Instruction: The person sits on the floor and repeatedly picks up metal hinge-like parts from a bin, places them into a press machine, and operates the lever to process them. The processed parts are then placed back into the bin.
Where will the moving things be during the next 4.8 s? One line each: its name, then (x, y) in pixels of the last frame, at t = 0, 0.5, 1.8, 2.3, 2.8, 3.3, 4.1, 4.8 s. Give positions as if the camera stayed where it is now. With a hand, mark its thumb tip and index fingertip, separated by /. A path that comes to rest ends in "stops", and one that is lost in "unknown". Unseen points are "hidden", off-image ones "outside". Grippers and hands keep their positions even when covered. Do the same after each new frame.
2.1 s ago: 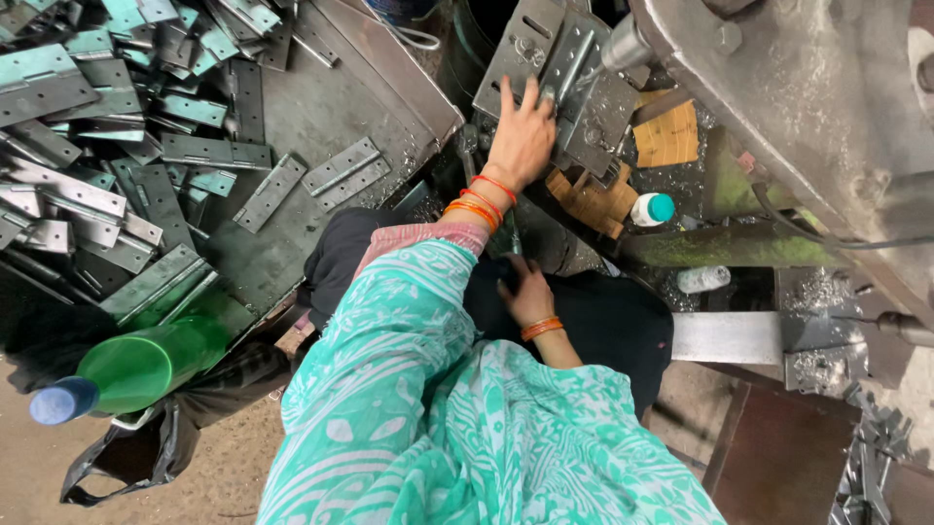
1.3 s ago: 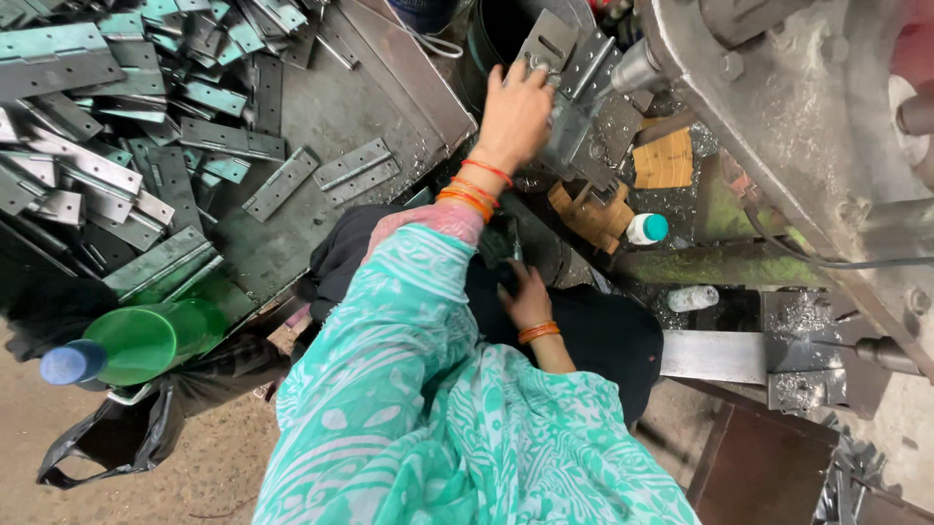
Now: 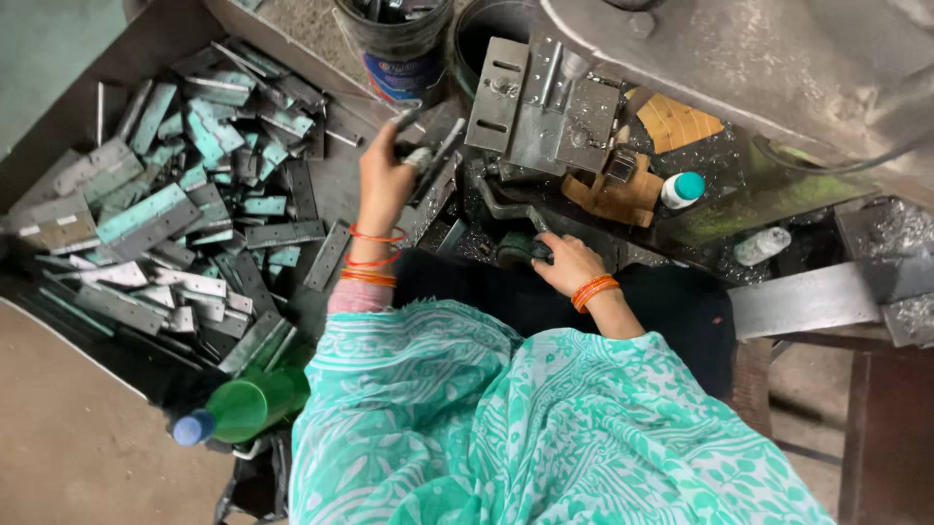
steel hinge: (433, 157) (541, 134) (546, 98) (543, 84) (540, 88) (530, 104) stops
metal lever with black knob: (525, 216) (538, 221) (539, 242) (536, 215) (535, 232) (528, 240) (528, 232) (531, 240)
left hand: (423, 158)/(408, 120) (536, 180)/(525, 149) (521, 171)/(547, 148) (521, 169)/(546, 145) (525, 156)/(520, 145) (521, 148)/(520, 142) stops
right hand: (535, 264)/(540, 240) (542, 269)/(546, 243) (539, 287)/(547, 258) (543, 262)/(548, 237) (532, 281)/(538, 250) (526, 283)/(529, 260) (531, 277)/(534, 250) (532, 285)/(536, 256)

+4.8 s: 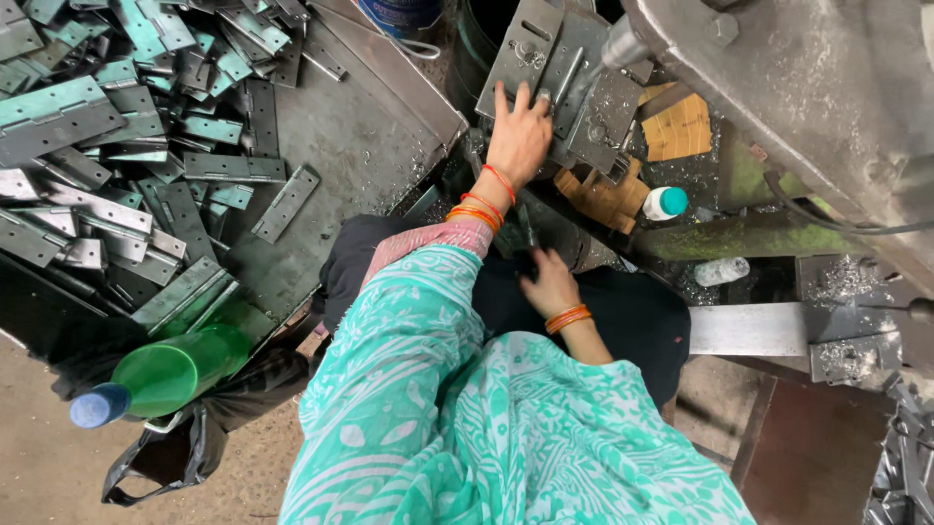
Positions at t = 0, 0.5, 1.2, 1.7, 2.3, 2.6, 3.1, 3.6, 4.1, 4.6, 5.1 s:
steel hinge: (566, 82) (566, 63) (578, 42) (579, 45) (548, 87) (540, 88) (556, 98) (548, 109) (584, 150) (584, 115) (576, 94)
metal lever with black knob: (525, 226) (514, 236) (514, 234) (526, 210) (518, 207) (519, 200) (520, 188) (514, 190) (543, 204) stops
left hand: (543, 124)/(539, 117) (551, 112)/(545, 109) (550, 96)/(544, 85) (553, 104)/(547, 95) (539, 102)/(536, 77) (525, 114)/(522, 88) (522, 153)/(515, 133) (500, 152)/(517, 129) (543, 124)/(551, 110) (533, 116)/(546, 81) (538, 141)/(546, 122)
right hand: (519, 273)/(527, 243) (504, 281)/(511, 252) (502, 281)/(508, 251) (522, 260)/(532, 233) (514, 269)/(524, 239) (516, 264)/(520, 242) (514, 252)/(519, 233) (512, 249)/(516, 224) (585, 190)/(604, 170) (568, 179)/(568, 151) (543, 253)/(559, 219)

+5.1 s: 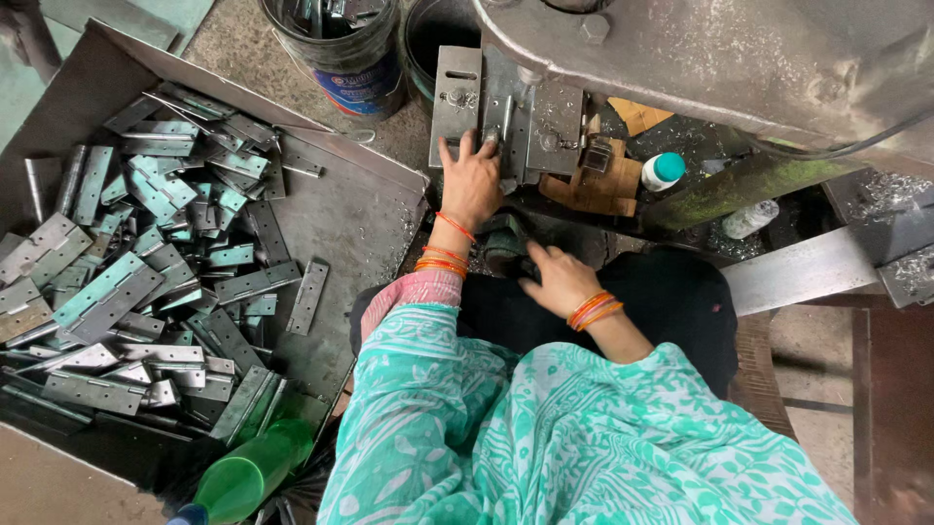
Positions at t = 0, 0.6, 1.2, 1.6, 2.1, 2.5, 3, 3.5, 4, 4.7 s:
steel hinge: (506, 130) (508, 114) (512, 97) (515, 87) (513, 62) stops
steel hinge: (308, 296) (308, 296) (308, 296) (308, 296) (308, 296) (308, 296) (306, 299) (334, 275) (363, 202) (491, 145)
metal lever with black knob: (515, 229) (517, 225) (516, 230) (521, 260) (513, 234) (518, 253) (498, 236) (495, 233) (497, 232) (510, 227)
left hand: (492, 179)/(494, 159) (494, 161)/(493, 151) (499, 147)/(498, 140) (504, 141)/(501, 137) (502, 118)/(493, 111) (501, 128)/(488, 111) (325, 290)/(316, 284) (339, 286)/(322, 271) (359, 205)/(335, 175) (495, 195)/(488, 171)
right hand: (527, 279)/(534, 242) (530, 281)/(533, 247) (528, 283)/(532, 248) (520, 308)/(519, 276) (525, 285)/(527, 252) (522, 300)/(520, 270) (521, 282)/(523, 255) (514, 276)/(516, 250) (518, 274)/(520, 250) (519, 275)/(521, 244)

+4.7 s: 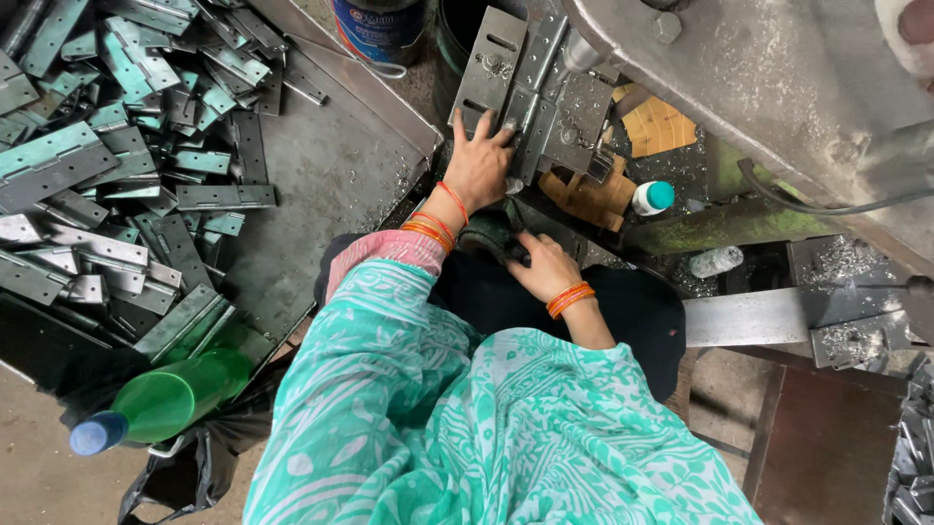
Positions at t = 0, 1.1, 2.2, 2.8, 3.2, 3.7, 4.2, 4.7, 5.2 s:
steel hinge: (522, 128) (532, 89) (527, 87) (531, 72) (535, 53) (530, 65) (517, 124) (542, 150) (526, 134)
metal lever with black knob: (511, 216) (506, 240) (504, 218) (507, 232) (502, 241) (502, 220) (507, 216) (516, 228) (516, 228)
left hand: (506, 180)/(505, 155) (517, 138)/(511, 135) (521, 130)/(514, 125) (525, 124)/(518, 118) (527, 108)/(516, 105) (519, 116)/(512, 112) (507, 166)/(504, 150) (501, 145)/(505, 123) (494, 117)/(492, 96)
right hand: (510, 263)/(517, 235) (497, 282)/(504, 258) (510, 262)/(519, 236) (500, 280)/(508, 251) (493, 288)/(500, 258) (506, 269)/(513, 241) (509, 260)/(514, 237) (541, 206)/(559, 176) (551, 177)/(552, 156)

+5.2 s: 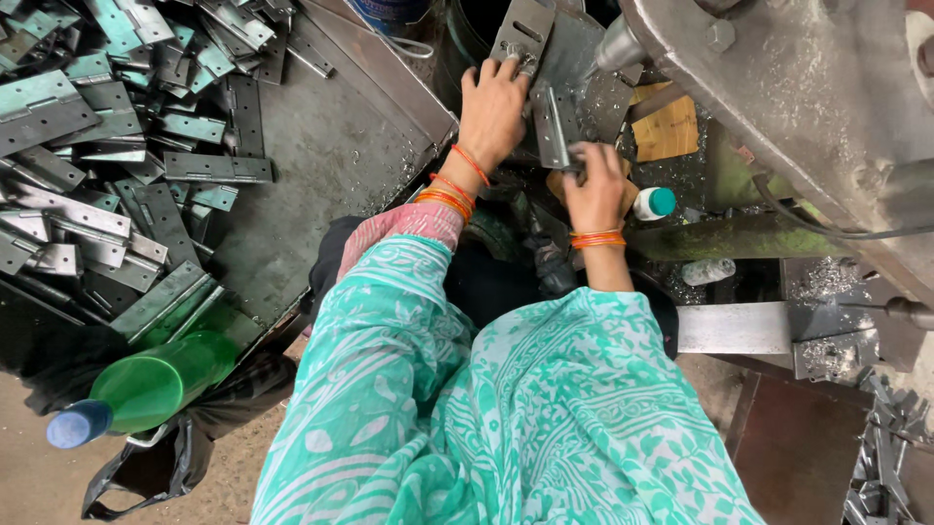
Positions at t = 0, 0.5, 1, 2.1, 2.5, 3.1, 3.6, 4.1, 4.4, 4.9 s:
steel hinge: (556, 128) (559, 115) (560, 95) (572, 61) (581, 45) (564, 39) stops
steel hinge: (217, 168) (217, 168) (217, 168) (217, 168) (217, 168) (217, 168) (211, 170) (292, 175) (288, 169) (542, 109)
metal lever with black knob: (527, 222) (530, 219) (526, 218) (513, 230) (521, 224) (505, 218) (492, 211) (493, 206) (503, 201) (515, 201)
left hand: (521, 106)/(521, 84) (526, 152)/(531, 135) (534, 135)/(528, 130) (549, 119)/(539, 115) (561, 105)/(548, 93) (491, 92)/(481, 70) (260, 172)/(264, 173) (336, 185)/(341, 176) (326, 186)/(340, 169) (518, 168)/(535, 157)
right hand: (572, 174)/(577, 153) (527, 265)/(538, 228) (522, 270)/(533, 236) (503, 280)/(511, 253) (516, 273)/(527, 245) (526, 261)/(530, 237) (516, 258)/(522, 234) (513, 257)/(519, 231) (516, 251)/(521, 228) (517, 244)/(523, 219)

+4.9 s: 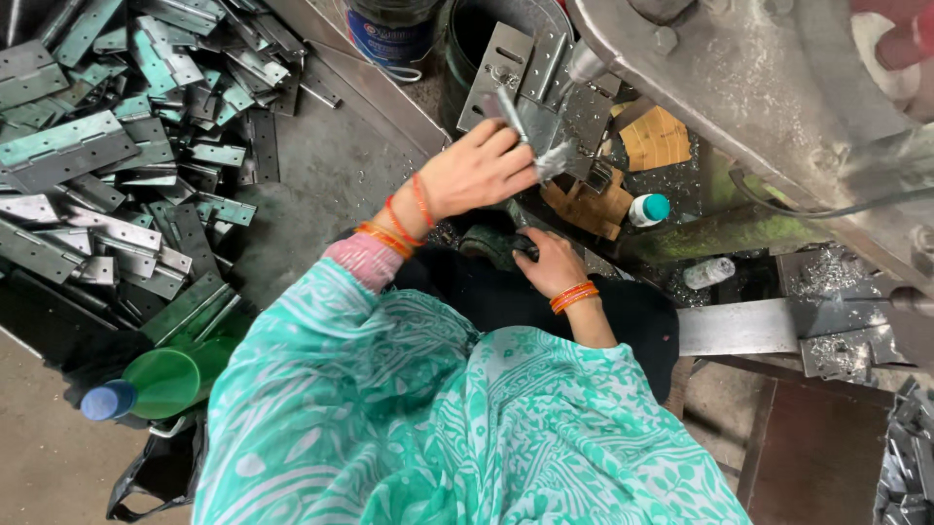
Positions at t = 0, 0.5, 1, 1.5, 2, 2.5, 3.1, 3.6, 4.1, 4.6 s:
steel hinge: (525, 124) (534, 141) (536, 118) (534, 106) (536, 96) (544, 87) (551, 80) (533, 96) (527, 126) (568, 151)
metal lever with black knob: (512, 214) (513, 215) (502, 247) (509, 220) (505, 227) (501, 245) (498, 255) (506, 217) (505, 214) (516, 225)
left hand: (508, 179)/(523, 167) (509, 173)/(518, 166) (509, 162)/(526, 155) (512, 142)/(510, 138) (520, 137)/(517, 135) (523, 136)/(520, 132) (528, 124)/(522, 121) (513, 149)/(507, 146) (516, 165)/(510, 156) (522, 127)/(524, 108)
right hand: (514, 253)/(520, 231) (511, 257)/(519, 234) (493, 291)/(500, 263) (508, 267)/(518, 238) (502, 281)/(516, 246) (489, 291)/(497, 265) (487, 293)/(498, 267) (508, 261)/(515, 237) (507, 253)/(514, 232) (581, 176)/(597, 164)

